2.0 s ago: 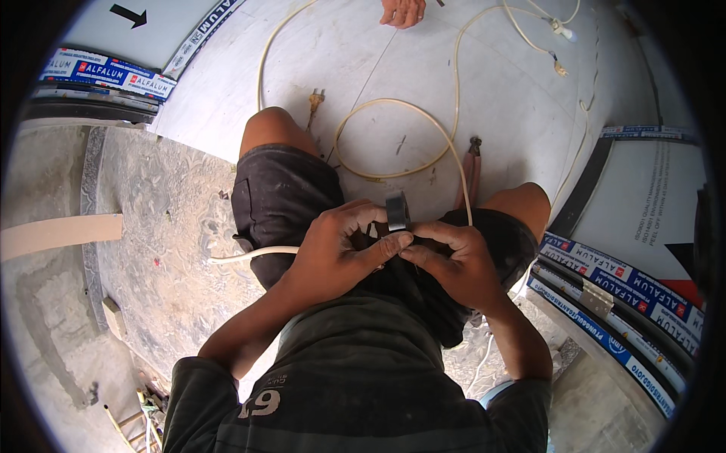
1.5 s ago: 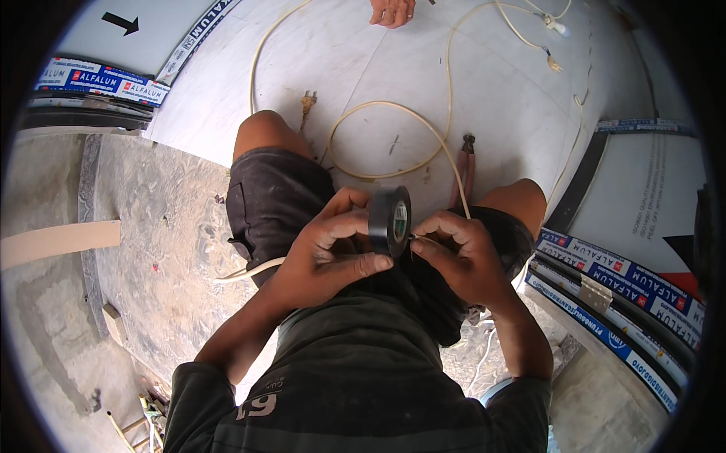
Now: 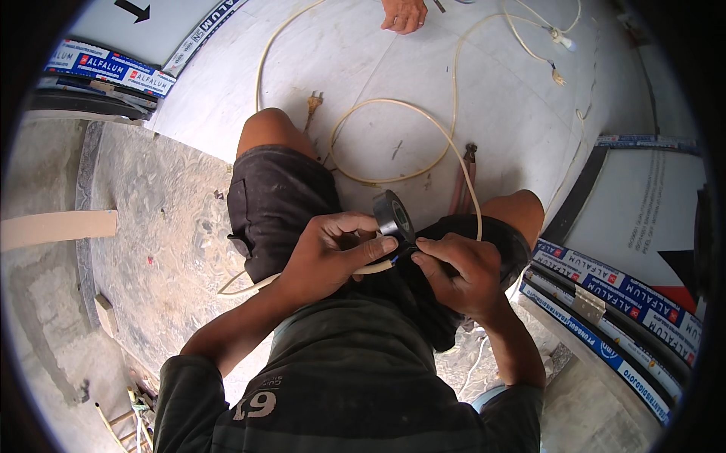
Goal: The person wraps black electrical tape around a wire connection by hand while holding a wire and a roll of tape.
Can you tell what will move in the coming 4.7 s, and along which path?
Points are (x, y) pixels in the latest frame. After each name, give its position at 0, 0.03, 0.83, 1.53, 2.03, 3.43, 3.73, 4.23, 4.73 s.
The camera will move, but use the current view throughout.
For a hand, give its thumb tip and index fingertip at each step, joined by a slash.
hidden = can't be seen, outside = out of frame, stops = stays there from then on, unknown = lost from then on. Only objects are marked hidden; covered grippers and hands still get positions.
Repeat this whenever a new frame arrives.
black electrical tape roll: (394, 217) (391, 216) (415, 295) (402, 217) (416, 302) (412, 227) (423, 240) (428, 282) (406, 272)
cream electrical cable: (459, 159) (460, 159) (447, 156) (450, 154) (450, 156) (441, 160) (444, 155) (449, 160) (447, 167)
left hand: (396, 244)/(393, 248) (394, 247)/(392, 246) (373, 292)/(394, 292) (406, 248)/(402, 242) (379, 298)/(402, 297) (400, 275)/(399, 253) (396, 262)/(394, 251) (400, 259)/(402, 265) (399, 268)/(390, 268)
right hand: (413, 259)/(421, 246) (414, 258)/(421, 245) (411, 274)/(406, 268) (420, 251)/(427, 245) (419, 261)/(410, 259) (411, 252)/(428, 240) (415, 264)/(435, 247) (414, 289)/(432, 282) (413, 300)/(426, 288)

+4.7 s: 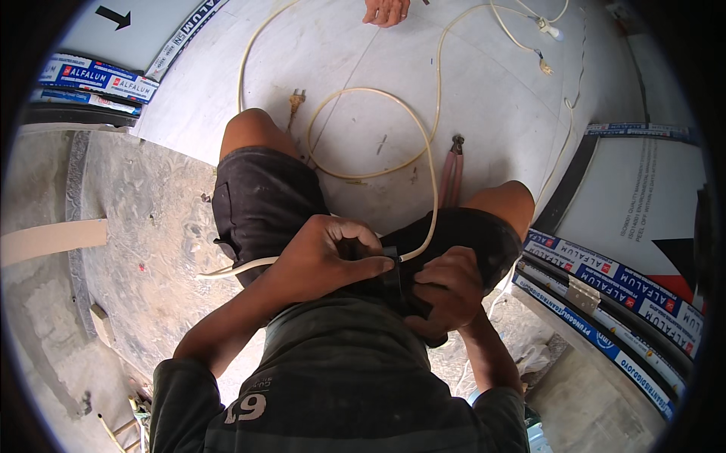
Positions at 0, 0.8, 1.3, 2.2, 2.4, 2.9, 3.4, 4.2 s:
black electrical tape roll: (392, 270) (395, 221) (393, 211) (397, 283) (392, 280) (395, 241) (382, 218) (410, 292)
cream electrical cable: (431, 161) (432, 157) (440, 159) (437, 156) (448, 153) (456, 152) (455, 156) (437, 157)
left hand: (386, 266)/(376, 266) (389, 265)/(375, 250) (394, 252)/(397, 230) (378, 269)/(374, 266) (384, 243)/(368, 252) (394, 244)/(380, 261) (384, 242)/(383, 241) (371, 293)/(390, 287)
right hand: (402, 297)/(415, 285) (397, 256)/(399, 241) (403, 251)/(408, 237) (404, 254)/(404, 251) (398, 261)/(405, 255) (393, 265)/(404, 259) (403, 268)/(405, 258) (405, 271)/(406, 263)

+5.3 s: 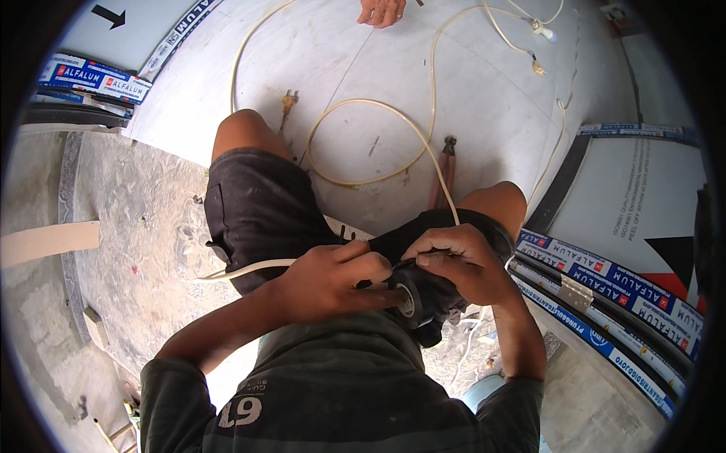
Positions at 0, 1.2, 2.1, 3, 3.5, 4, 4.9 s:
black electrical tape roll: (408, 299) (386, 228) hidden (367, 210) (350, 187) (372, 170) (387, 198)
cream electrical cable: (433, 157) (439, 156) (439, 160) (444, 186) (434, 169) (454, 146) (452, 158)
red-handled pincers: (445, 171) (445, 171) (445, 171) (445, 171) (445, 171) (434, 171) (420, 255)
left hand: (371, 299)/(400, 297) (383, 245)/(375, 260) (370, 279)/(379, 257) (348, 217)/(337, 209) (330, 184)/(321, 176) (344, 176)/(355, 144) (369, 179)/(365, 178)
right hand: (417, 263)/(409, 255) (390, 265)/(398, 250) (395, 260)/(396, 255) (534, 231)/(535, 225) (498, 252)/(507, 253) (418, 201)/(440, 173) (415, 296)/(422, 280)

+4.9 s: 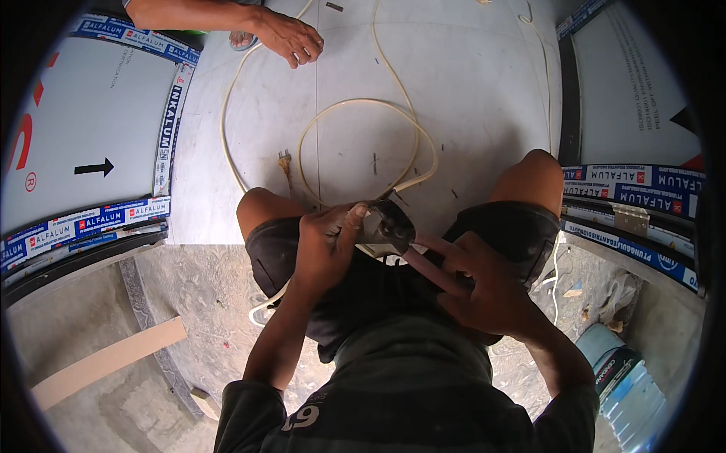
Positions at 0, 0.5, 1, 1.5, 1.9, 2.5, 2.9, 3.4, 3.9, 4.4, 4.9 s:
black electrical tape roll: (391, 215) (404, 220) (400, 234) (405, 247) (394, 227) (367, 214) (363, 209) (381, 210) (387, 225) (383, 207) (394, 201)
cream electrical cable: (433, 147) (440, 160) (442, 173) (448, 185) (438, 171) (414, 148) (409, 140) (413, 144) (415, 147) (407, 152) (401, 152)
red-handled pincers: (437, 258) (444, 258) (444, 274) (451, 276) (445, 287) (480, 145) (464, 143) (458, 157) stops
left hand: (364, 208)/(366, 205) (379, 239)/(380, 230) (383, 269)/(380, 259) (389, 279)/(387, 269) (368, 243)/(366, 249) (342, 242)/(351, 236) (351, 238)/(356, 228) (366, 240)/(369, 231) (374, 241)/(371, 232) (390, 238)/(389, 219) (407, 226)/(406, 214)
right hand: (451, 295)/(452, 278) (476, 291)/(471, 275) (488, 296)/(479, 287) (482, 276)/(484, 266) (454, 307)/(456, 307) (469, 150)/(483, 137) (461, 160)/(473, 138) (368, 251)/(381, 239) (404, 237)/(409, 226) (408, 227)/(411, 222) (423, 223)/(421, 217)

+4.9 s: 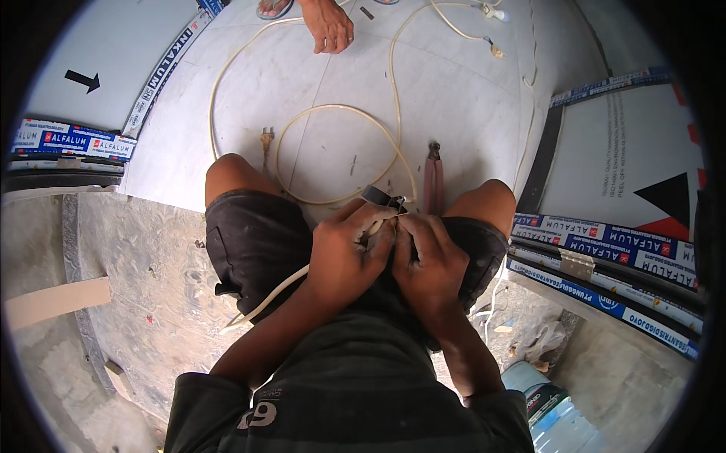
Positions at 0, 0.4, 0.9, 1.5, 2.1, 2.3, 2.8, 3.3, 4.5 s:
black electrical tape roll: (381, 198) (390, 207) (404, 229) (401, 228) (398, 227) (397, 227) (394, 225) (401, 229) (416, 244)
cream electrical cable: (402, 156) (395, 160) (398, 173) (400, 177) (402, 175) (406, 171) (409, 174) (411, 174) (420, 174)
left hand: (387, 224)/(390, 213) (399, 233)/(401, 224) (413, 261)/(410, 254) (410, 270)/(405, 264) (407, 263)/(406, 256) (403, 259)/(402, 251) (402, 255)/(403, 249) (401, 256)/(408, 247) (424, 256)/(422, 276)
right hand: (402, 225)/(403, 218) (422, 240)/(420, 228) (430, 244)/(430, 240) (439, 265)/(431, 260) (435, 269)/(426, 252) (423, 256)/(424, 245) (417, 248)/(419, 243) (423, 252)/(425, 249) (434, 264)/(433, 266)

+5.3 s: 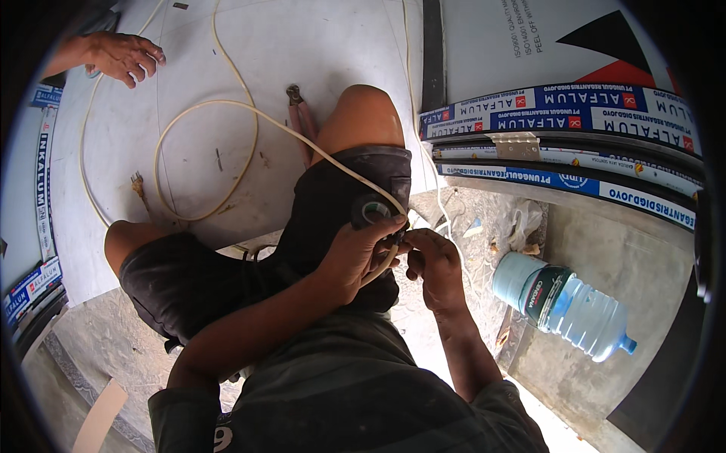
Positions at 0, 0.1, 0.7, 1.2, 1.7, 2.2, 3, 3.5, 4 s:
black electrical tape roll: (373, 214) (374, 215) (371, 213) (370, 217) (369, 215) (366, 215) (382, 235) (370, 223) (367, 224)
cream electrical cable: (323, 154) (324, 155) (325, 153) (327, 153) (325, 151) (323, 151) (306, 139) (330, 158) (328, 158)
left hand: (397, 218)/(399, 226) (400, 222)/(400, 228) (396, 220)/(398, 225) (398, 225)/(397, 228) (395, 225)/(395, 231) (393, 223)/(392, 228) (410, 247)/(403, 246) (397, 235)/(393, 236) (396, 239)/(394, 242)
right hand: (411, 234)/(401, 239) (412, 235)/(401, 240) (420, 243)/(410, 232) (413, 241)/(412, 232) (418, 243)/(419, 235) (411, 246)/(405, 232) (410, 257)/(412, 264) (409, 251)/(404, 244) (413, 248)/(413, 244)

